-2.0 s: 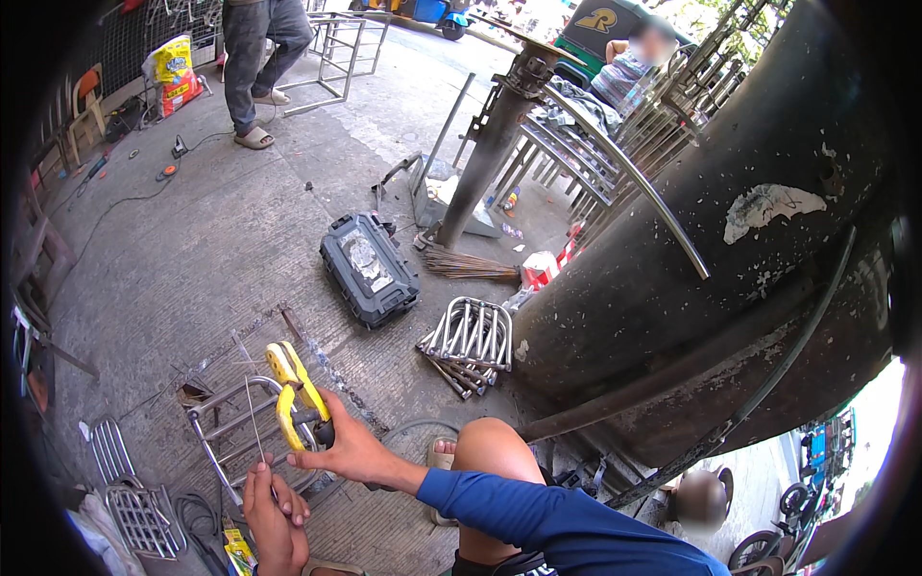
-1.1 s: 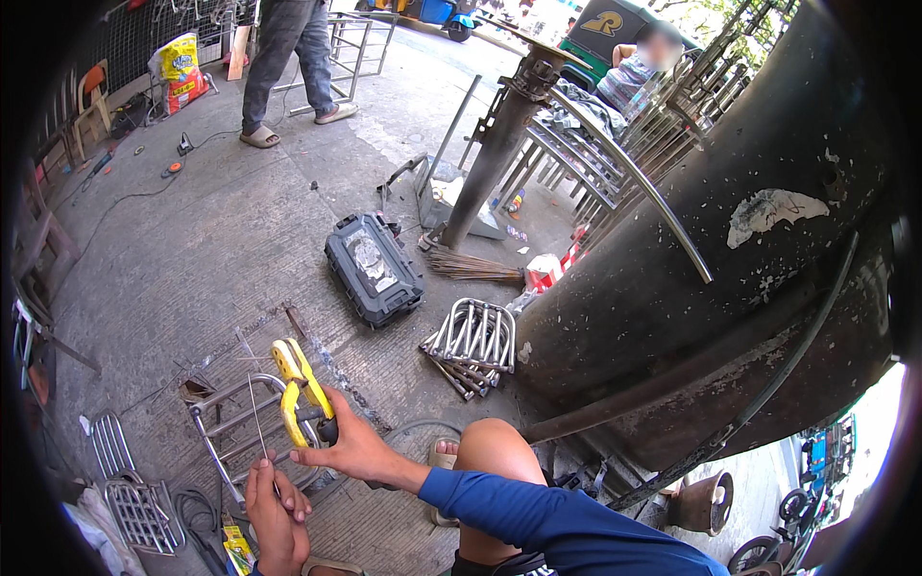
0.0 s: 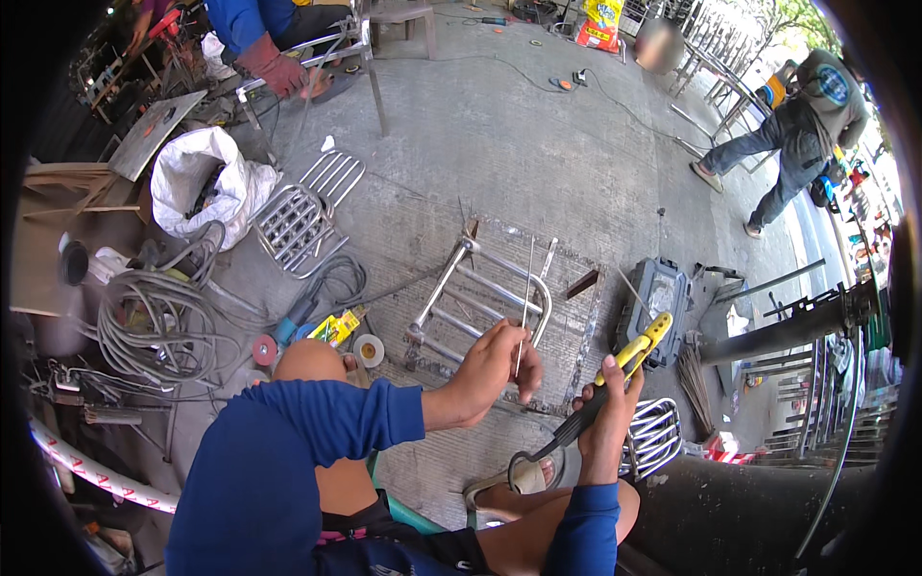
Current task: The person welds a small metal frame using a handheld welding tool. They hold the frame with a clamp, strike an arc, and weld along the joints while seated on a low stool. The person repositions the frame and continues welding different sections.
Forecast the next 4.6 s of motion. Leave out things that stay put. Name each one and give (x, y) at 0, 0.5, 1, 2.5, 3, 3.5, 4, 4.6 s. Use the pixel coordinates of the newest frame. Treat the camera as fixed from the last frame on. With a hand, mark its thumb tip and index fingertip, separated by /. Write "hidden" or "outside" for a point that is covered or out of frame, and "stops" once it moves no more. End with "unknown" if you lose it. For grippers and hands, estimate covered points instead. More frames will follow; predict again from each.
yellow welding electrode holder: (624, 360) (645, 375) (656, 403) (646, 369) (619, 364) (610, 371) stops
thin metal filler rod: (524, 307) (557, 545) hidden (539, 327) hidden hidden hidden hidden
left hand: (522, 329)/(529, 348) outside unknown
right hand: (612, 357)/(627, 355) (624, 371)/(638, 365) (648, 397)/(647, 387) (602, 396)/(668, 369) (578, 396)/(637, 372) (573, 397)/(629, 370) stops

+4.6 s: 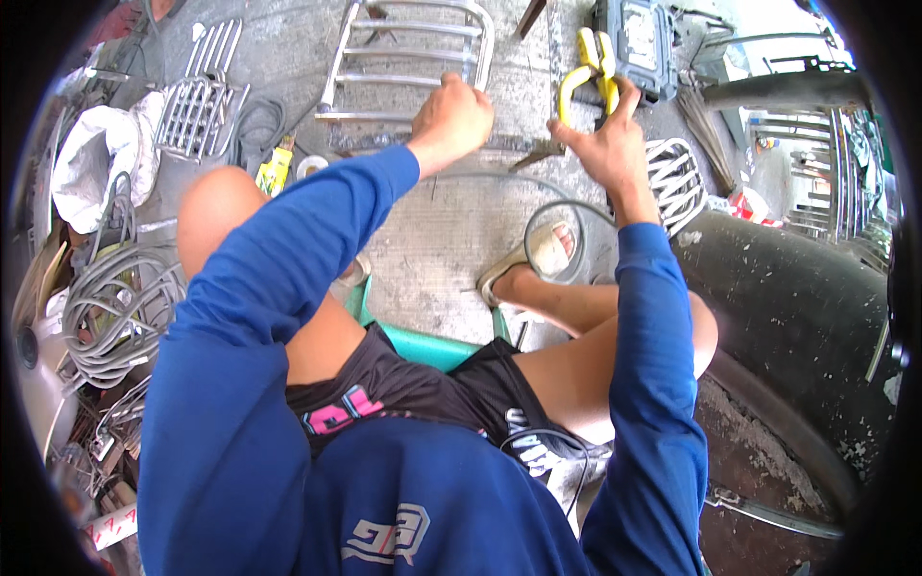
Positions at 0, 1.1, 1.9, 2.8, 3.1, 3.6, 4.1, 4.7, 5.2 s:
yellow welding electrode holder: (594, 82) (607, 85) (588, 85) (545, 59) (544, 62) (540, 60) (539, 62) (548, 67) (548, 52)
left hand: (477, 95)/(454, 98) (504, 88)/(491, 103) (503, 93)/(495, 108) (506, 106)/(502, 115) stops
right hand: (557, 123)/(622, 81) (560, 120)/(627, 90) (553, 124)/(613, 91) (504, 118)/(578, 67) (508, 120)/(575, 69) (507, 118)/(569, 65) (507, 121)/(566, 72) (507, 112)/(562, 65) (551, 76)/(577, 65)

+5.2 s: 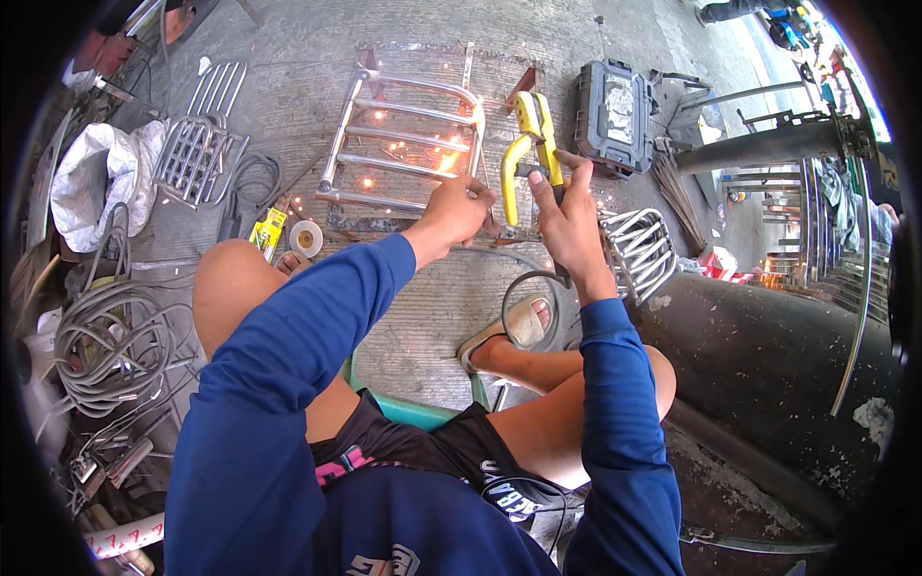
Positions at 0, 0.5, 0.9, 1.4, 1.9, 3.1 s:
yellow welding electrode holder: (534, 148) (522, 158) (522, 158) (522, 157) (526, 153) (525, 170)
right hand: (536, 174)/(560, 159) (527, 184)/(551, 168) (524, 191)/(545, 171) (523, 189)/(537, 169) (524, 179)/(552, 164) (522, 183)/(545, 165)

